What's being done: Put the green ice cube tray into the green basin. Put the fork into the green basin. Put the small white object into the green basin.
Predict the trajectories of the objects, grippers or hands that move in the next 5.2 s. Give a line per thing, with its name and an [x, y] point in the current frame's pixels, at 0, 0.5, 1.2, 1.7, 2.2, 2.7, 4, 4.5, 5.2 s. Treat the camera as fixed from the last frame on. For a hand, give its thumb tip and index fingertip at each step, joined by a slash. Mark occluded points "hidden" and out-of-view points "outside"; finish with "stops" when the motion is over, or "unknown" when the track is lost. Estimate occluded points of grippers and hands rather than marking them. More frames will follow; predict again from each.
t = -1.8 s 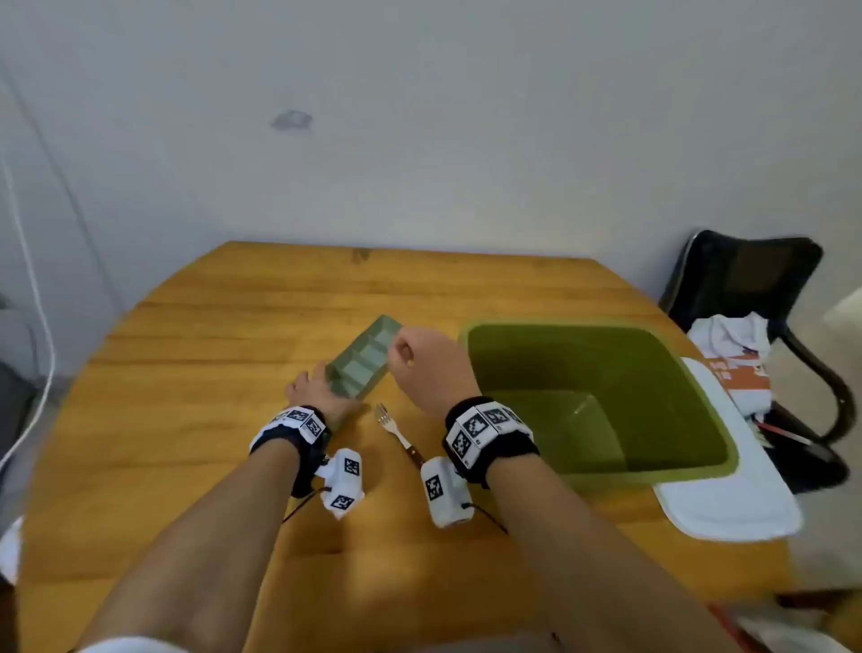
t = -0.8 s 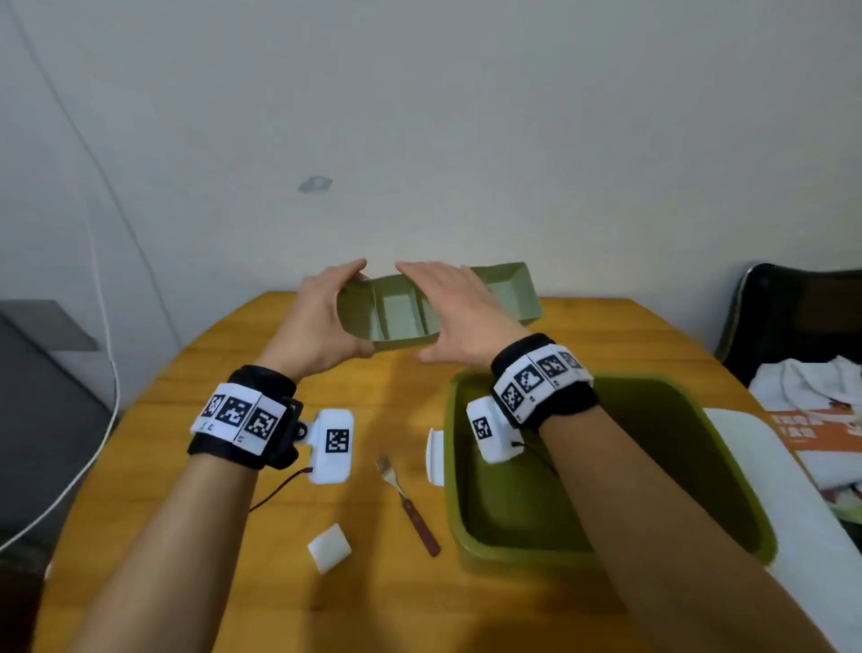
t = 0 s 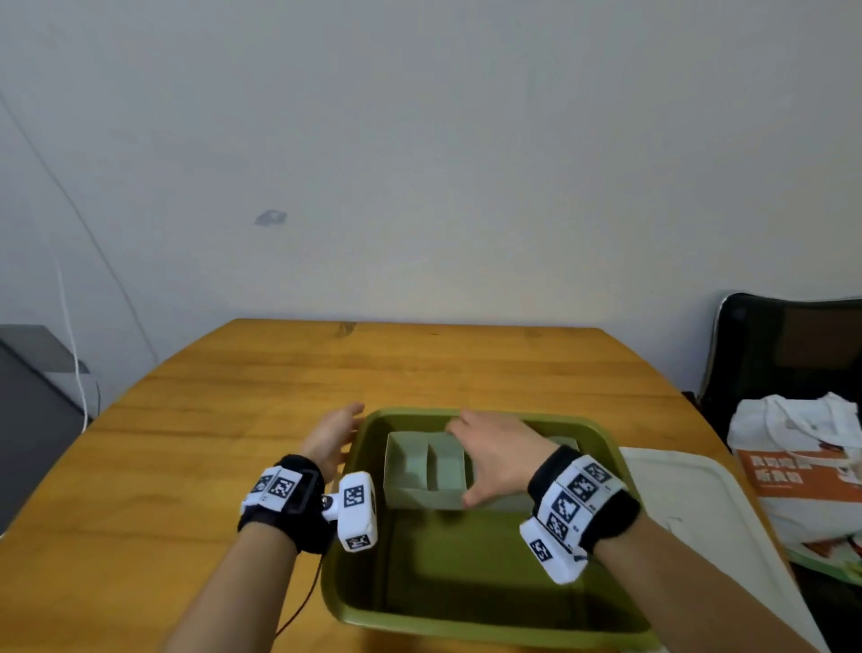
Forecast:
green ice cube tray: [478, 473] [465, 505] [466, 498] [476, 497] stops
fork with brown handle: [313, 531] [313, 531] [313, 531] [316, 524] [287, 494] [332, 385] [443, 552] [451, 552] [450, 552]
left hand: [364, 406]/[372, 417] [362, 428]/[375, 415] [308, 399]/[318, 395] [323, 534]/[319, 547] [292, 486]/[288, 495] [352, 384]/[340, 404] [355, 439]/[372, 436] [324, 440]/[343, 441] [255, 574]/[240, 562]
right hand: [461, 501]/[453, 432] [447, 522]/[446, 471] [440, 506]/[465, 491] [391, 454]/[408, 434] [367, 447]/[384, 431] [332, 431]/[351, 419] [461, 549]/[462, 547] [459, 534]/[467, 537] [405, 460]/[419, 468]

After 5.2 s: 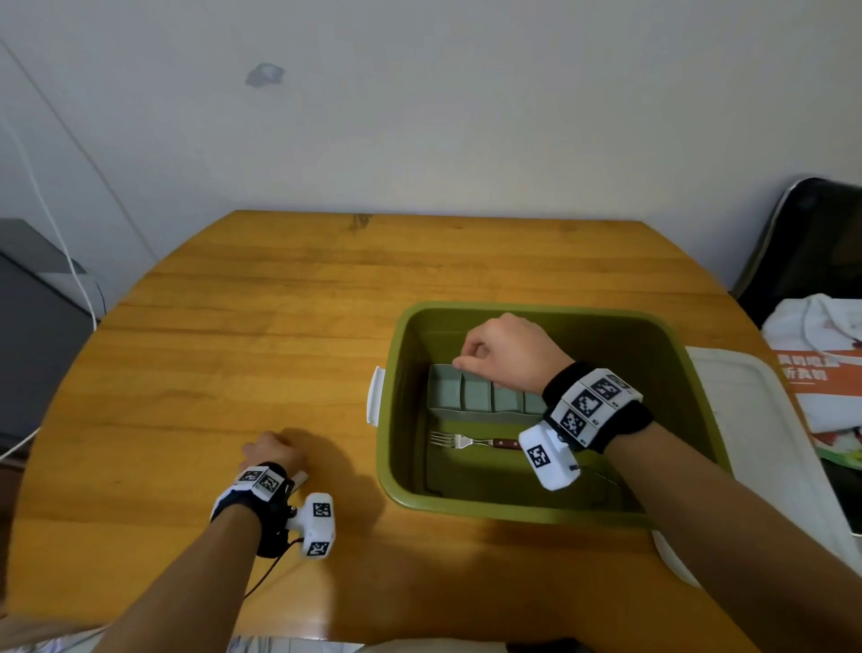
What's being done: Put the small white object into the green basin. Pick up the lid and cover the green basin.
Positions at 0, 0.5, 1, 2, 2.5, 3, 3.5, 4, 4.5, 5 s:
small white block: [296, 478] [357, 324] [469, 371] [473, 475] [483, 472] stops
white plastic lid: [743, 455] [743, 455] [743, 455] [743, 455] [743, 455] [743, 455] [743, 455] [763, 464] outside [650, 344]
left hand: [298, 462]/[280, 451] [360, 311]/[341, 266] [427, 310]/[409, 297] [409, 353]/[398, 312] [440, 327]/[404, 305] [605, 310]/[583, 318] [598, 307]/[570, 316] [597, 306]/[571, 316] [602, 294]/[585, 299] [398, 164]/[409, 175]
right hand: [454, 355]/[467, 363] [388, 355]/[386, 301] [457, 399]/[462, 361] [480, 484]/[474, 456] [494, 349]/[505, 352] [710, 259]/[700, 283] [725, 384]/[738, 393] [722, 415]/[736, 426] [838, 303]/outside [621, 320]/[608, 291]

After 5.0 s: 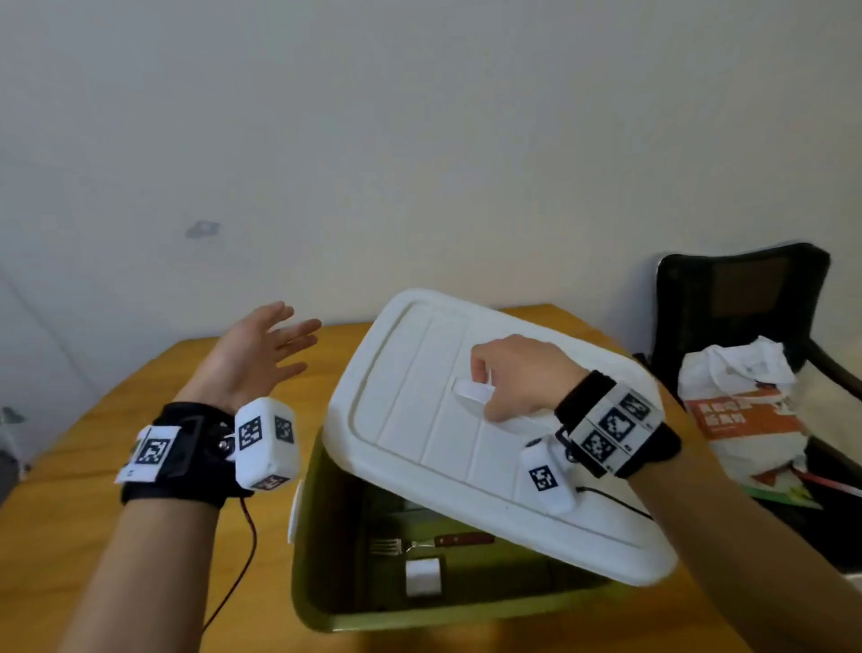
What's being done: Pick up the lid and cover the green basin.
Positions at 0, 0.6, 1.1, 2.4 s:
white plastic lid: [496, 428] [444, 502] stops
left hand: [285, 305]/[301, 310] [325, 447]/[333, 449] [333, 470]/[323, 485] [333, 472]/[309, 493]
right hand: [492, 407]/[478, 382] [442, 480]/[418, 472] [451, 500]/[425, 482] [567, 467]/[595, 472]

